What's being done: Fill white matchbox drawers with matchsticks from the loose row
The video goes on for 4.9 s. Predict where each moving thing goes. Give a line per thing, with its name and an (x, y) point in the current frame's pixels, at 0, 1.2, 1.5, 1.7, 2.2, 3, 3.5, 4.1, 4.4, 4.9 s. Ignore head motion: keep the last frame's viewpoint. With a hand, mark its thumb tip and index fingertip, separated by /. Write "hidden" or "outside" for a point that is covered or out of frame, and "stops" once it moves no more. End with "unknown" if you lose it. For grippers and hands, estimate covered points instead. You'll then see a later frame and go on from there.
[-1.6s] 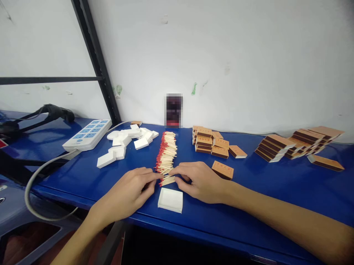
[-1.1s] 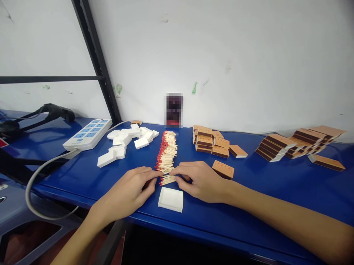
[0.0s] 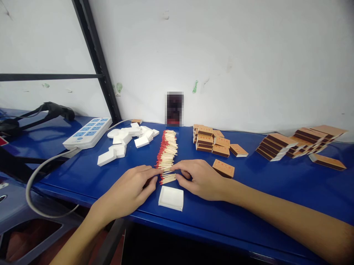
bunch of red-tipped matchsticks: (168, 178) (169, 179) (168, 178) (167, 177) (168, 178) (169, 177) (171, 196) (170, 198) (172, 200) (172, 196)
left hand: (157, 179)/(167, 172) (164, 181)/(166, 178) (164, 180)/(165, 180) (165, 178)/(164, 182) (166, 177)/(163, 181) (165, 180)/(163, 183) (169, 196)/(164, 204) (162, 174)/(159, 177) (166, 192)/(161, 200) (165, 193)/(166, 201)
right hand: (179, 176)/(171, 173) (175, 178)/(173, 179) (173, 178)/(172, 182) (172, 178)/(172, 183) (173, 178)/(177, 183) (175, 179)/(176, 183) (181, 198)/(182, 207) (179, 194)/(180, 200) (180, 184)/(182, 190) (180, 208)/(178, 201)

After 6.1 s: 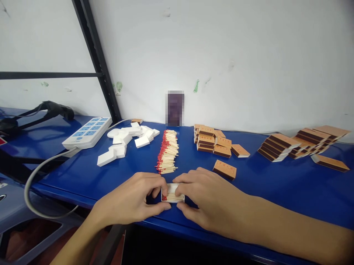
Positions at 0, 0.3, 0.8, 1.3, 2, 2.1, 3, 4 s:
left hand: (169, 205)/(163, 201) (162, 181)/(160, 189) (151, 180)/(156, 179) (141, 168)/(139, 182) (152, 184)/(161, 186) (151, 184)/(161, 185) (160, 177)/(164, 181) (159, 180)/(164, 180)
right hand: (181, 201)/(181, 204) (179, 176)/(178, 178) (175, 175)/(170, 176) (176, 174)/(171, 173) (176, 175)/(172, 177) (176, 175)/(172, 177) (177, 174)/(172, 175) (178, 174)/(174, 178)

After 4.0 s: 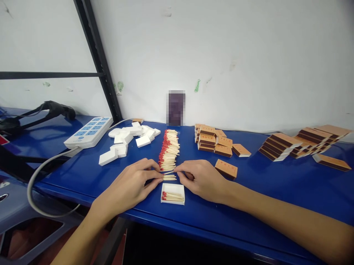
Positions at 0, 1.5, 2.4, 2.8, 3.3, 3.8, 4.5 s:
left hand: (161, 179)/(166, 179) (163, 178)/(166, 169) (162, 179)/(169, 169) (163, 178)/(166, 170) (163, 179)/(165, 177) (165, 178)/(162, 169) (164, 178)/(159, 172)
right hand: (180, 173)/(176, 177) (180, 172)/(171, 172) stops

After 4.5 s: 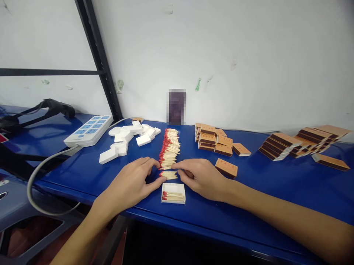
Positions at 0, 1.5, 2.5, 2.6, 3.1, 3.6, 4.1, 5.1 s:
bunch of red-tipped matchsticks: (169, 175) (168, 175) (168, 176) (168, 175) (168, 175) (169, 174) (171, 173) (174, 190)
left hand: (165, 176)/(159, 171) (164, 177)/(165, 169) (165, 177)/(166, 178) (165, 176)/(165, 178) (166, 175)/(165, 179) (167, 175)/(165, 178) (168, 174)/(165, 177) (169, 201)/(172, 191)
right hand: (180, 172)/(171, 169) (179, 171)/(173, 174) (172, 176)/(172, 179) (172, 176)/(172, 179) (175, 175)/(176, 179) (174, 175)/(176, 179) (178, 175)/(179, 179) (186, 191)/(195, 200)

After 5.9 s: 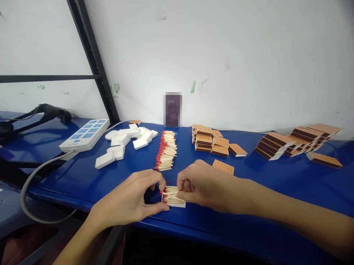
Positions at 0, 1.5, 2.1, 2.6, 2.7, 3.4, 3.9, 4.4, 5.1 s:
left hand: (167, 207)/(163, 195) (169, 204)/(180, 192) (170, 205)/(173, 190) (156, 171)/(161, 171) (157, 173)/(162, 171) stops
right hand: (183, 194)/(188, 200) (178, 196)/(181, 191) (182, 187)/(181, 189) (177, 171)/(171, 174) (176, 171)/(167, 172) stops

